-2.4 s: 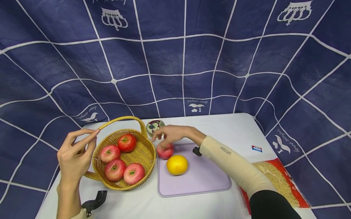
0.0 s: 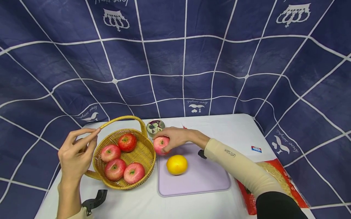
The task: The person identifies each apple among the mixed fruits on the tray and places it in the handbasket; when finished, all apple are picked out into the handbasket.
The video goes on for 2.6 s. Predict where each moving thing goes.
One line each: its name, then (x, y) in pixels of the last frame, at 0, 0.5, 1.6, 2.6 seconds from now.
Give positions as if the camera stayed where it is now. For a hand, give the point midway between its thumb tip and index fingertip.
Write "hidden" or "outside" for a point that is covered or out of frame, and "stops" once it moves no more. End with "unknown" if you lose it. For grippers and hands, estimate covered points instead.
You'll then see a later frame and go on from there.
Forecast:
pinkish-red apple: (162, 145) (154, 149) (142, 154) (138, 154)
right hand: (155, 147) (146, 152) (135, 158) (132, 160)

